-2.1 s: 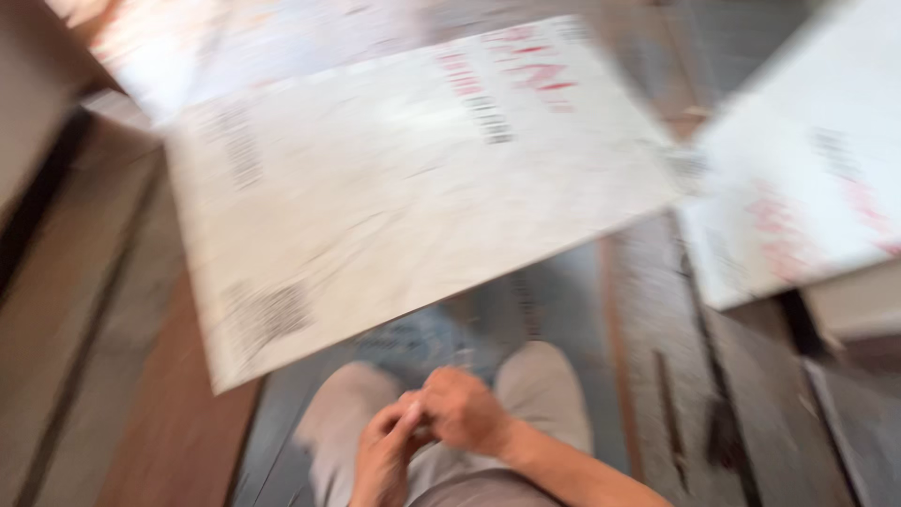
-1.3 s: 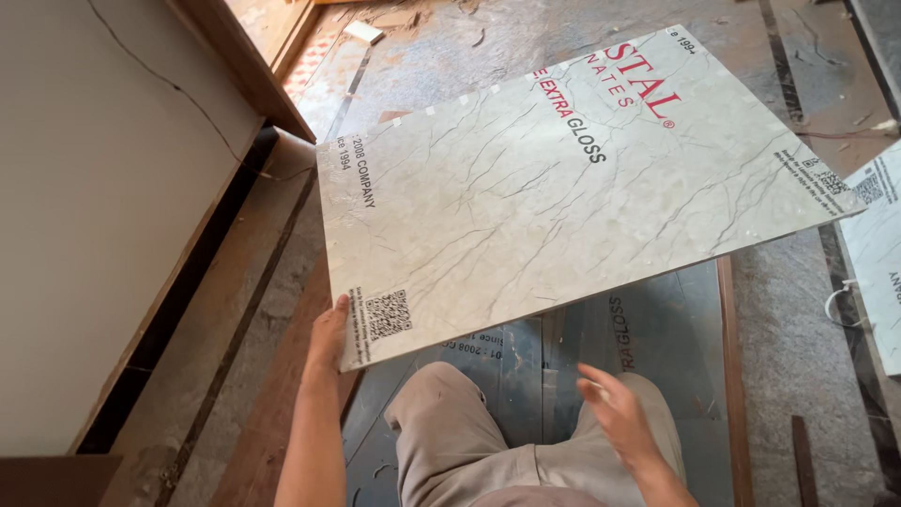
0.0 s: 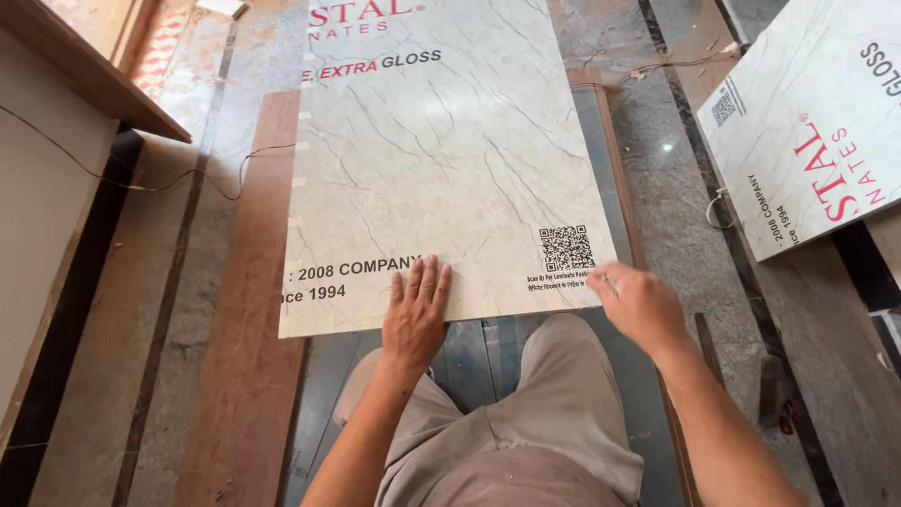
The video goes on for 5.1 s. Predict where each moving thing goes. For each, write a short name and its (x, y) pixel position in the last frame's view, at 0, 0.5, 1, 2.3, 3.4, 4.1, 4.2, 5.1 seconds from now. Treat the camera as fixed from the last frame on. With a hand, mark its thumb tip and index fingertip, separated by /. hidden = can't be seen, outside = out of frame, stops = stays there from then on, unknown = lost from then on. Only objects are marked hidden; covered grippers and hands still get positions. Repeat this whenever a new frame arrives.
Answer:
white marble-pattern laminated panel: (434, 113) (453, 119) stops
crumpled wad of masking tape: hidden (597, 286) (601, 283) (598, 286) hidden hidden hidden (526, 292)
left hand: (437, 306)/(445, 263) (475, 313)/(479, 264) (474, 309)/(481, 261) (468, 306)/(481, 262) (474, 308)/(483, 260) (471, 310)/(483, 259) stops
right hand: (591, 281)/(597, 275) (588, 291)/(590, 282) (593, 286)/(595, 281) (592, 288)/(594, 283) (591, 286)/(594, 283) (581, 311)/(582, 303) (579, 309)/(582, 299) (522, 296)/(523, 292)

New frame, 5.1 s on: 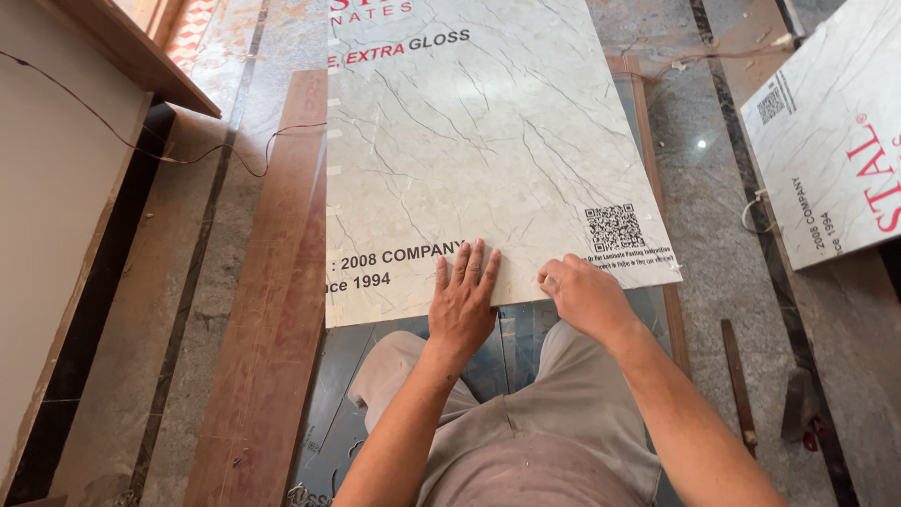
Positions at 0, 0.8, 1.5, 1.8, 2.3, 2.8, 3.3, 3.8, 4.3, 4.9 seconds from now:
crumpled wad of masking tape: (548, 282) (543, 289) (542, 279) (544, 282) (542, 275) (547, 296) (554, 330) (560, 360) (540, 379) (551, 356)
left hand: (483, 297)/(495, 249) (480, 301)/(491, 252) (482, 303)/(490, 250) (486, 300)/(491, 247) (482, 294)/(490, 247) (489, 299)/(494, 248) (490, 297)/(491, 246) (515, 315)/(499, 282) (521, 319)/(495, 302) (521, 321)/(495, 308)
right hand: (543, 286)/(544, 282) (542, 290)/(544, 286) (538, 283)/(538, 279) (537, 282)/(539, 279) (536, 278)/(540, 276) (534, 291)/(534, 289) (536, 291)/(537, 288) (548, 362)/(544, 350) (527, 381)/(522, 376) (528, 348)/(531, 340)

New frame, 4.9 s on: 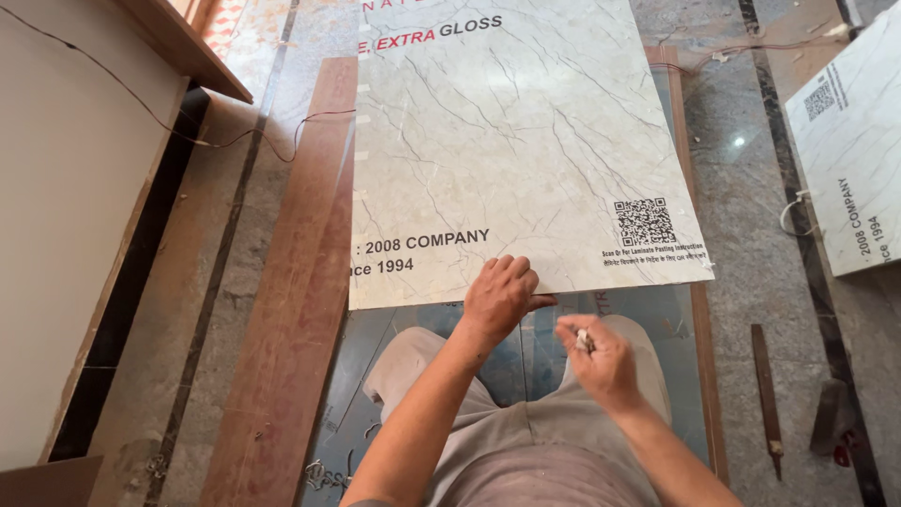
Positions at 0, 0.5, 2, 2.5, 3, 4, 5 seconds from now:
crumpled wad of masking tape: (583, 339) (547, 300) hidden (622, 305) (587, 283) (582, 282) (533, 284)
left hand: (552, 304)/(526, 290) (530, 313)/(509, 243) (533, 311)/(514, 242) (491, 325)/(461, 277) (542, 316)/(513, 284) (537, 315)/(507, 287) (519, 314)/(490, 286)
right hand: (559, 330)/(562, 323) (544, 298)/(533, 282) (546, 313)/(544, 306) (602, 293)/(603, 288) (560, 273)/(582, 278) (558, 269)/(581, 275) (521, 282)/(522, 280)

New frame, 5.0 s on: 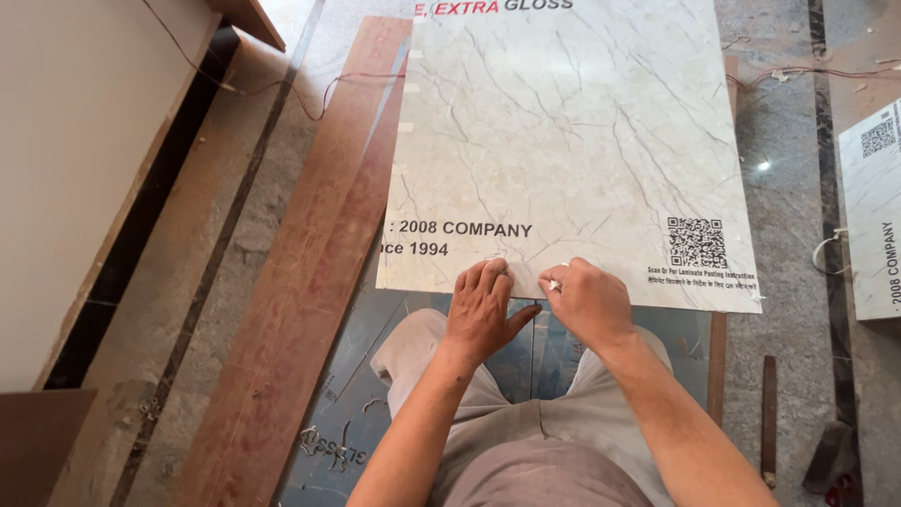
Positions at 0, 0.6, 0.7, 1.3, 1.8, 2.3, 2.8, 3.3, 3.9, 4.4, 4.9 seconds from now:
crumpled wad of masking tape: (553, 284) (569, 274) (569, 278) (556, 275) (553, 274) (547, 271) (552, 273) (555, 270) (544, 274) stops
left hand: (533, 312)/(509, 279) (534, 307)/(507, 276) (530, 304)/(506, 278) (518, 301)/(506, 275) stops

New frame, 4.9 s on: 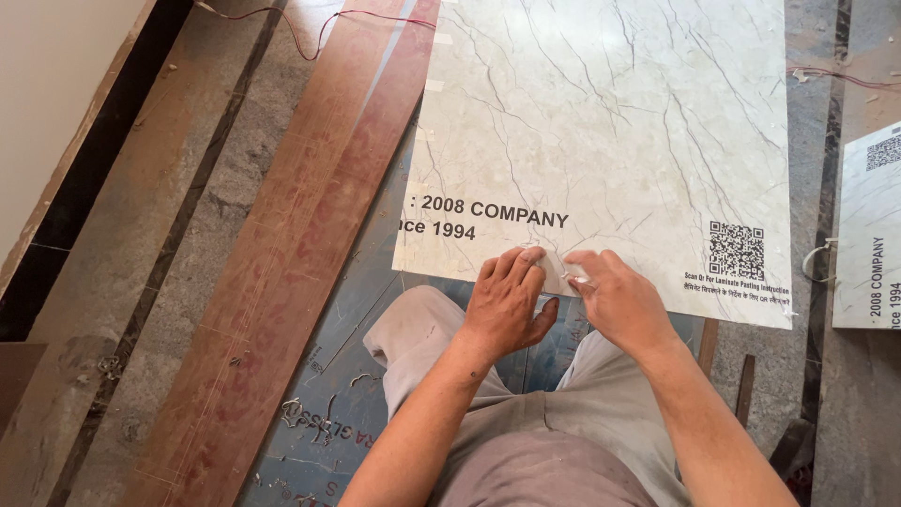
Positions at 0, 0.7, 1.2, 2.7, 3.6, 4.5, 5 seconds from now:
crumpled wad of masking tape: (577, 279) (577, 302) (579, 334) (576, 352) (580, 347) (591, 345) (549, 356)
left hand: (549, 301)/(538, 277) (553, 304)/(546, 276) (551, 306)/(546, 280) (522, 310)/(496, 270) (498, 318)/(485, 272) (489, 292)/(486, 293) (537, 365)/(518, 334)
right hand: (575, 284)/(573, 268) (582, 302)/(577, 287) (576, 334)/(568, 318) (564, 351)/(567, 342) (567, 344)/(569, 338) (577, 336)/(578, 327) (543, 348)/(532, 342)

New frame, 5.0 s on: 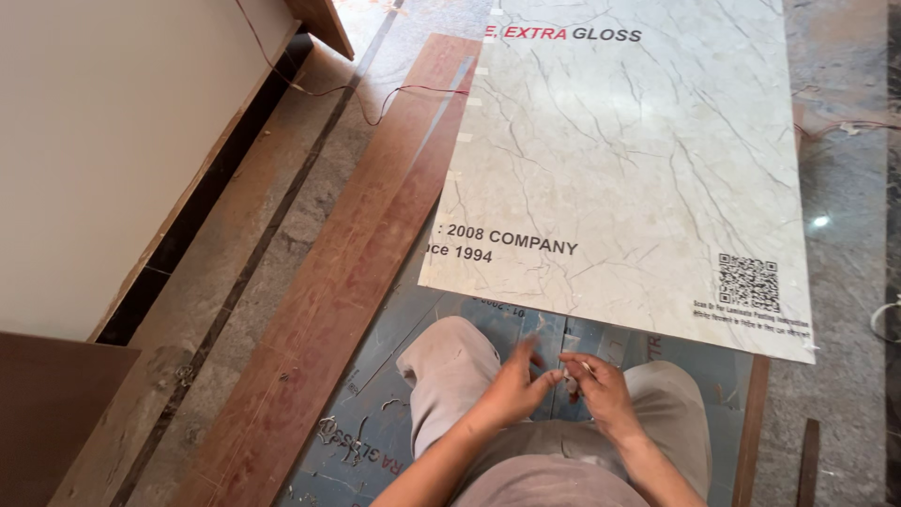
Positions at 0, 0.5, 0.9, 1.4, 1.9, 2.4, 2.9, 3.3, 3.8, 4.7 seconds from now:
crumpled wad of masking tape: (574, 373) (597, 379) (591, 375) (591, 374) (591, 374) (589, 372) (591, 373) (587, 367) (598, 388) (595, 382)
left hand: (556, 374)/(539, 346) (503, 311)/(474, 275) (502, 307)/(470, 278) (501, 303)/(461, 287) (471, 288)/(463, 275) (467, 303)/(460, 288) (461, 311)/(461, 309) (539, 364)/(534, 367) (482, 341)/(483, 336) (424, 288)/(428, 290)
right hand: (568, 364)/(558, 360) (582, 376)/(575, 364) (576, 374)/(571, 364) (576, 373)/(572, 361) (575, 374)/(573, 360) (577, 377)/(576, 361) (576, 376)/(575, 363) (570, 378)/(574, 355) (581, 387)/(570, 376) (576, 378)/(573, 376)

